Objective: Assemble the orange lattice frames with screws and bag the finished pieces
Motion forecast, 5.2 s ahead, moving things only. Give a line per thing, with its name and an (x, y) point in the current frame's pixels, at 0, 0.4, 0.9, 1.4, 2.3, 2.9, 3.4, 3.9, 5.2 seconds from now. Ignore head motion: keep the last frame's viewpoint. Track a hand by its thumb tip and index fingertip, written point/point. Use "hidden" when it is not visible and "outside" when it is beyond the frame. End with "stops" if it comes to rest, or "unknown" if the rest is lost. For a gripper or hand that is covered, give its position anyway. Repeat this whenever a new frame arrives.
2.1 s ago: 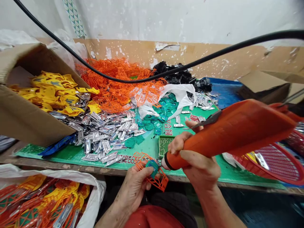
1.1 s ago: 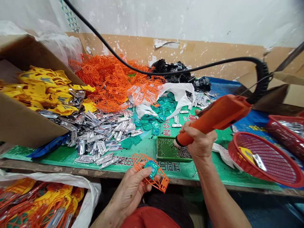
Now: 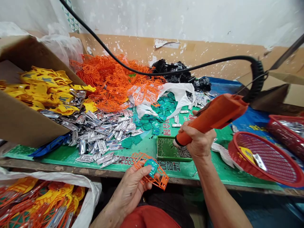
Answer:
orange electric screwdriver: (212, 118) (213, 118) (227, 134) (217, 138) (215, 137) (215, 145) (206, 111) (225, 78) (225, 78)
orange lattice frame with teal insert: (151, 170) (151, 168) (150, 168) (149, 169) (149, 169) (147, 169) (143, 169) (139, 169) (124, 162)
left hand: (154, 166)/(152, 162) (153, 164)/(150, 161) (150, 162)/(150, 161) stops
right hand: (183, 125)/(188, 126) (184, 124)/(190, 122) (196, 143)/(202, 128) (182, 151)/(188, 123) (175, 153)/(183, 129) (164, 161)/(177, 132) (177, 118)/(180, 119) (187, 117)/(188, 115) (133, 168)/(135, 162)

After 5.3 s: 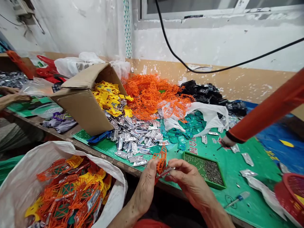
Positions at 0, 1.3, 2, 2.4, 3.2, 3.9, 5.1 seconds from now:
orange lattice frame with teal insert: (160, 163) (182, 180) (181, 179) (179, 178) (175, 176) (175, 176) (167, 186)
silver plastic strip: (167, 171) (187, 197) (184, 195) hidden hidden hidden (167, 177)
left hand: (158, 162)/(165, 161) (175, 194)/(187, 191) (176, 194)/(182, 193) (175, 191)/(183, 186) (169, 187)/(175, 191) (169, 189)/(178, 190) (173, 179)/(174, 178)
right hand: (171, 173)/(170, 168) (190, 201)/(190, 199) (190, 196)/(184, 194) (188, 193)/(183, 192) stops

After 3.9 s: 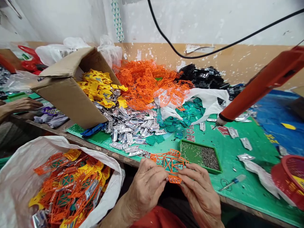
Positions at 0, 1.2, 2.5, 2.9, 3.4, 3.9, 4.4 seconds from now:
orange electric screwdriver: (264, 84) (264, 84) (252, 122) (249, 124) (248, 124) (299, 118) (278, 127)
orange lattice frame with teal insert: (169, 165) (161, 174) (171, 179) (171, 179) (169, 177) (170, 174) (168, 178)
silver plastic strip: hidden (161, 165) (169, 169) (170, 169) (169, 166) (172, 165) (170, 168)
left hand: (162, 177)/(170, 178) (167, 167)/(169, 166) (176, 169)/(176, 166) (177, 170)/(179, 167) (175, 168)/(177, 165) (179, 167)/(181, 168) (179, 172)/(180, 175)

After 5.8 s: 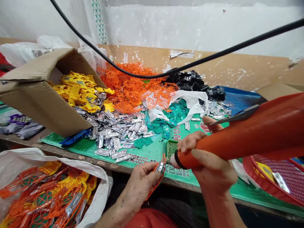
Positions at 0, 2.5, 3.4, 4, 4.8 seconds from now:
orange electric screwdriver: (247, 136) (201, 139) (202, 136) (204, 142) (214, 152)
orange lattice frame with teal insert: (158, 177) (148, 163) (152, 160) (153, 164) (154, 167)
silver plastic strip: (160, 168) (149, 163) (153, 163) (153, 167) (155, 168)
left hand: (168, 172)/(169, 172) (152, 175)/(157, 169) (156, 175)/(160, 174) (160, 174)/(164, 176) (163, 172)/(166, 176)
right hand: (193, 148)/(206, 121) (196, 143)/(193, 129) (181, 143)/(188, 125) (171, 151)/(186, 125) (172, 157)/(186, 135)

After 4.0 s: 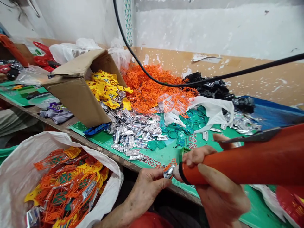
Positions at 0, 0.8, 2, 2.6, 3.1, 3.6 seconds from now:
orange electric screwdriver: hidden hidden (271, 157) (256, 143) (268, 124) (257, 135)
orange lattice frame with teal insert: (169, 169) (169, 173) (171, 166) (165, 164) (168, 164) (172, 174)
silver plastic strip: (169, 172) (170, 175) (177, 180) (174, 176) (177, 175) (181, 184)
left hand: (176, 182)/(179, 185) (181, 181)/(182, 185) (168, 185)/(170, 192) (169, 181)/(167, 189) (171, 181)/(168, 191) (183, 199)/(169, 203)
right hand: (198, 161)/(218, 136) (200, 168)/(219, 147) (231, 148)/(237, 156) (224, 140)/(238, 137) (226, 138)/(250, 130) (203, 169)/(208, 151)

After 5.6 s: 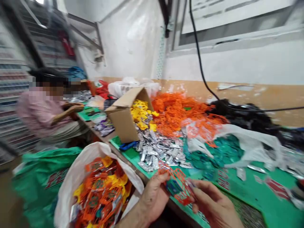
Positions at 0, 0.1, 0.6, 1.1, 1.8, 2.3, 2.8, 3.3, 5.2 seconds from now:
orange lattice frame with teal insert: (174, 184) (179, 182) (180, 177) (182, 176) (189, 176) (192, 182) (193, 183) (191, 183) (189, 207)
silver plastic strip: (190, 186) (193, 187) (190, 185) (184, 182) (187, 187) (189, 197) (190, 198) (190, 199) hidden
left hand: (171, 173)/(174, 172) (174, 173)/(177, 172) (172, 181)/(172, 166) (185, 183)/(190, 189) (184, 189)/(190, 188) (180, 194)/(190, 195) (181, 193)/(190, 195) (181, 194)/(189, 196) (199, 215)/outside
right hand: (195, 189)/(192, 185) (196, 188)/(193, 187) (193, 185)/(191, 189) (189, 187)/(187, 186) (197, 195)/(194, 193) (203, 205)/(198, 201) (205, 205)/(202, 204) (203, 205)/(200, 203) (188, 210)/(187, 216)

